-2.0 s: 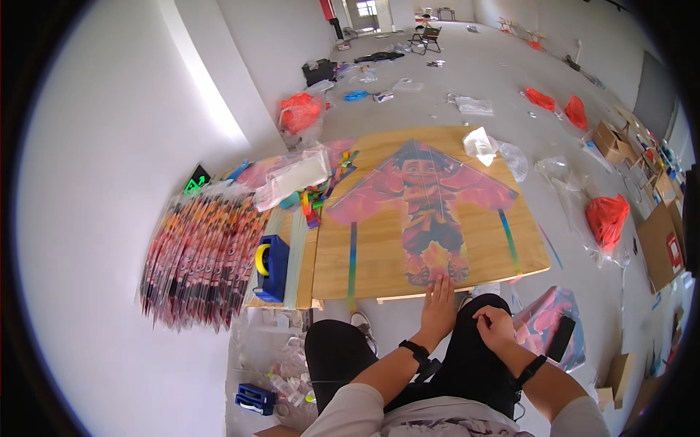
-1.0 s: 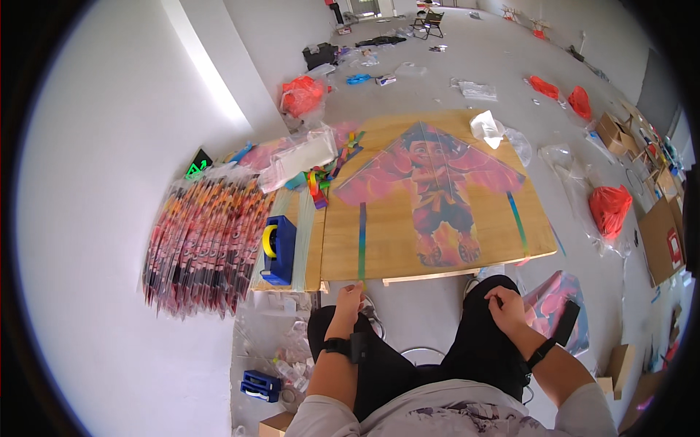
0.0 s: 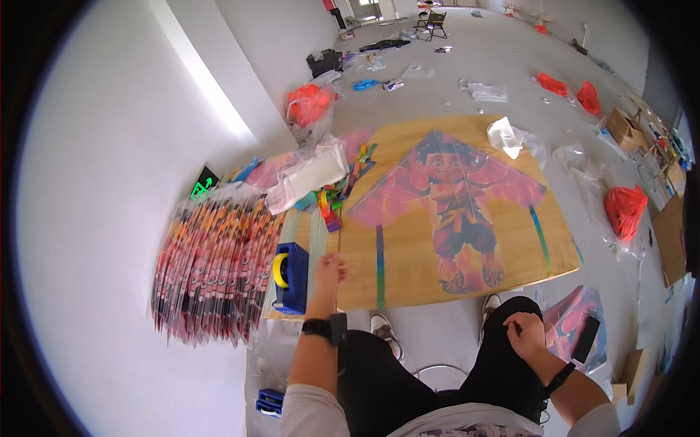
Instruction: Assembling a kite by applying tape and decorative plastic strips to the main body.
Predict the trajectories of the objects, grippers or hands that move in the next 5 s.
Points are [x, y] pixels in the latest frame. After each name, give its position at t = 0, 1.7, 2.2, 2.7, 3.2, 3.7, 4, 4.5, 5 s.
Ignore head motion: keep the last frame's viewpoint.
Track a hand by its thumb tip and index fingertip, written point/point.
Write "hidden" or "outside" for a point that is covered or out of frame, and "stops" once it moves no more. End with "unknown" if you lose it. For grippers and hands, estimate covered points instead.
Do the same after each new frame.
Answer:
wide rainbow plastic strip: hidden [313, 199] [311, 211] [303, 202] [280, 175] [251, 162] [278, 213] [447, 328] [461, 353]
left hand: [337, 255]/[340, 255] [293, 204]/[294, 206] [303, 211]/[303, 214] [284, 203]/[287, 205] [250, 167]/[259, 170] [235, 153]/[249, 165] [275, 219]/[280, 230] [460, 355]/[449, 322] [459, 355]/[460, 328]

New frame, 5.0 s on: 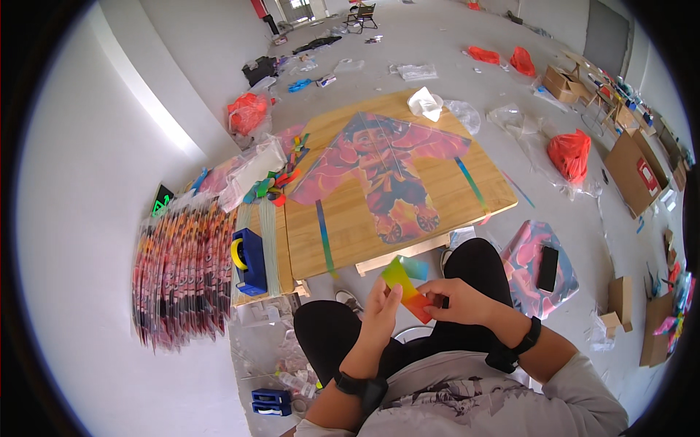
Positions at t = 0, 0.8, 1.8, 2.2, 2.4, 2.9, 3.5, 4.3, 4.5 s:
wide rainbow plastic strip: [408, 290] [416, 283] [424, 290] [430, 287] [441, 289] [445, 294] [444, 294] [443, 297] [411, 299]
piece of clear tape: hidden hidden hidden hidden hidden [243, 278] [242, 286] [263, 295] [323, 281]
left hand: [405, 291]/[401, 267] [415, 302]/[405, 260] [416, 288]/[401, 259] [386, 273]/[369, 245] [272, 265]/[260, 255] [240, 273]/[245, 280] [236, 284]/[243, 292] [266, 300]/[265, 298] [325, 285]/[321, 274]
right hand: [428, 311]/[418, 293] [412, 293]/[414, 280] [425, 286]/[428, 281] [433, 279]/[436, 273] [453, 275]/[457, 270] [459, 286]/[461, 282] [458, 285]/[460, 281] [452, 293]/[456, 289] [417, 300]/[417, 292]

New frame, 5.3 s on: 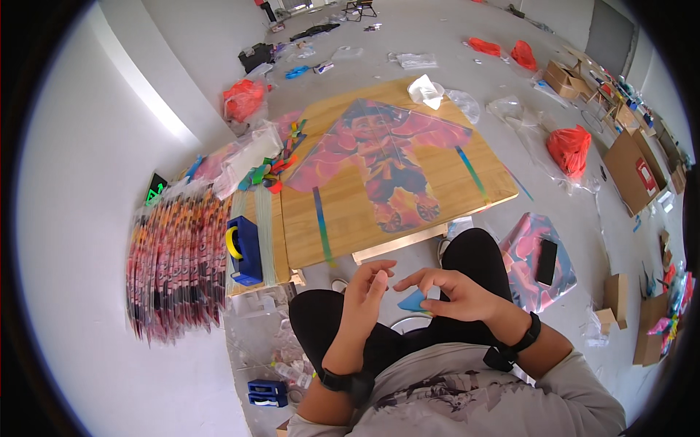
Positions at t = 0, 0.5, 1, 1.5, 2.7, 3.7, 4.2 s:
piece of clear tape: [390, 280] [375, 259] [398, 268] [408, 280] [404, 279] [408, 282] [413, 284]
left hand: [391, 274]/[386, 258] [389, 281]/[375, 260] [405, 289]/[397, 264] [390, 276]/[410, 283] [386, 271]/[401, 272] [406, 287]/[399, 274] [412, 284]/[400, 258]
right hand: [423, 307]/[424, 299] [427, 295]/[428, 289] [427, 295]/[429, 290] [426, 290]/[429, 284] [425, 291]/[425, 288] [417, 301]/[424, 298] [418, 303]/[424, 301]

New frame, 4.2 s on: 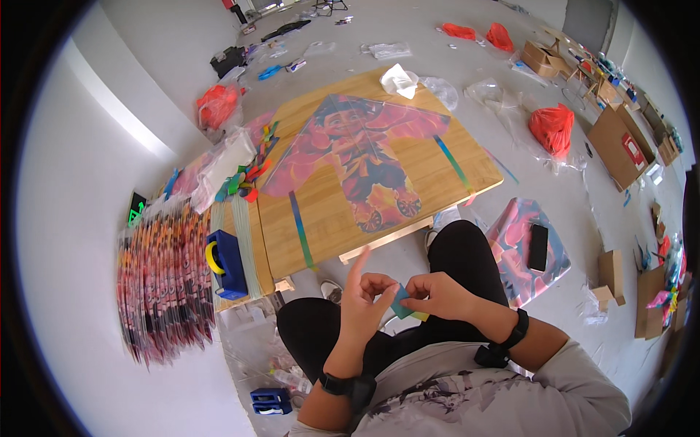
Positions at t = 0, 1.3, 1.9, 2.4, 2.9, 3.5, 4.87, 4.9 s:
wide rainbow plastic strip: [404, 305] [411, 272] stops
piece of clear tape: [397, 287] [392, 232] stops
left hand: [397, 288]/[381, 262] [389, 230]/[385, 229] [394, 226]/[389, 224] [395, 226]/[391, 224] [396, 225]/[390, 224] [395, 225]/[390, 224] [394, 225]/[387, 219] [394, 225]/[387, 218]
right hand: [405, 305]/[411, 302] [400, 256]/[404, 261] stops

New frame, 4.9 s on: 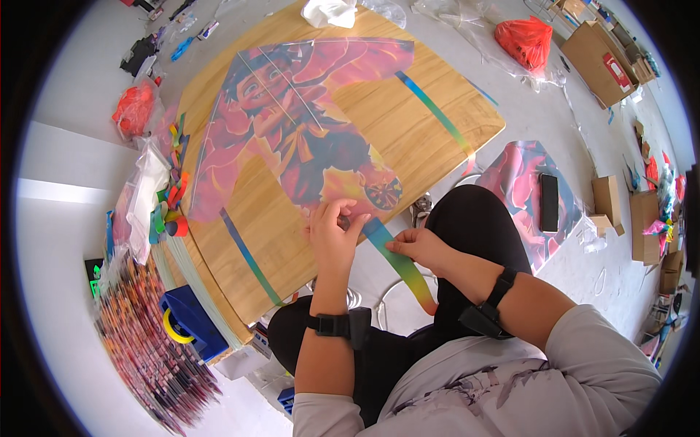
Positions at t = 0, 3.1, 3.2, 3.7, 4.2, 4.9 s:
wide rainbow plastic strip: [406, 268] [448, 335] [450, 329] [451, 314] [429, 315] [324, 250]
left hand: [367, 215]/[355, 209] [435, 322]/[447, 300] [418, 309]/[429, 288] [461, 362]/[471, 334] [415, 395]/[437, 371] [120, 247]/[138, 199]
right hand: [385, 246]/[391, 251] [488, 343]/[479, 344] [484, 358]/[477, 352] [447, 277]/[436, 277] [421, 275]/[409, 277] [458, 241]/[441, 265]

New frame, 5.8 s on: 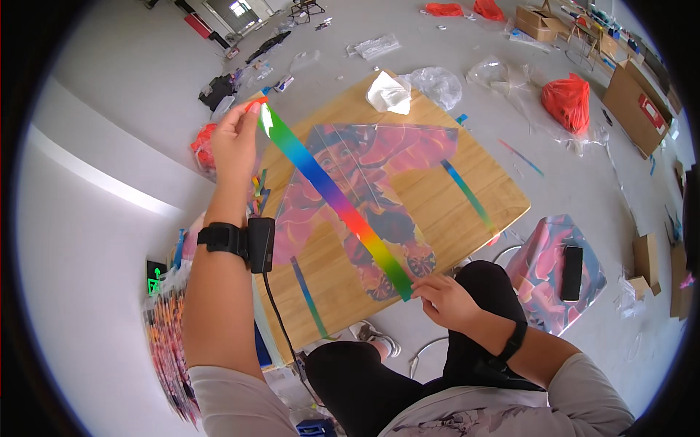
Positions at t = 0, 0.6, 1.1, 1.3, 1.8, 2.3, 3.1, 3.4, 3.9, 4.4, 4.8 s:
wide rainbow plastic strip: [337, 202] [347, 192] [365, 218] [366, 224] [370, 229] [371, 230] [370, 229] [368, 228] [366, 230] [375, 237] [377, 238]
left hand: [255, 106]/[259, 102] [274, 116]/[277, 114] [375, 244]/[377, 239] [387, 262]/[385, 253] [398, 280]/[392, 267] [397, 297]/[395, 281] [396, 295]/[395, 280] [394, 295]/[393, 281] [341, 221]/[338, 213] [345, 184]/[341, 185] [348, 184]/[344, 185]
right hand: [427, 302]/[417, 295] [419, 308]/[407, 295] [421, 306]/[408, 294] [421, 301]/[410, 293] [426, 294]/[421, 290] [427, 294]/[415, 279] [427, 300]/[413, 281] [422, 304]/[407, 282] [422, 307]/[406, 287] [430, 313]/[413, 289] [433, 317]/[414, 290]

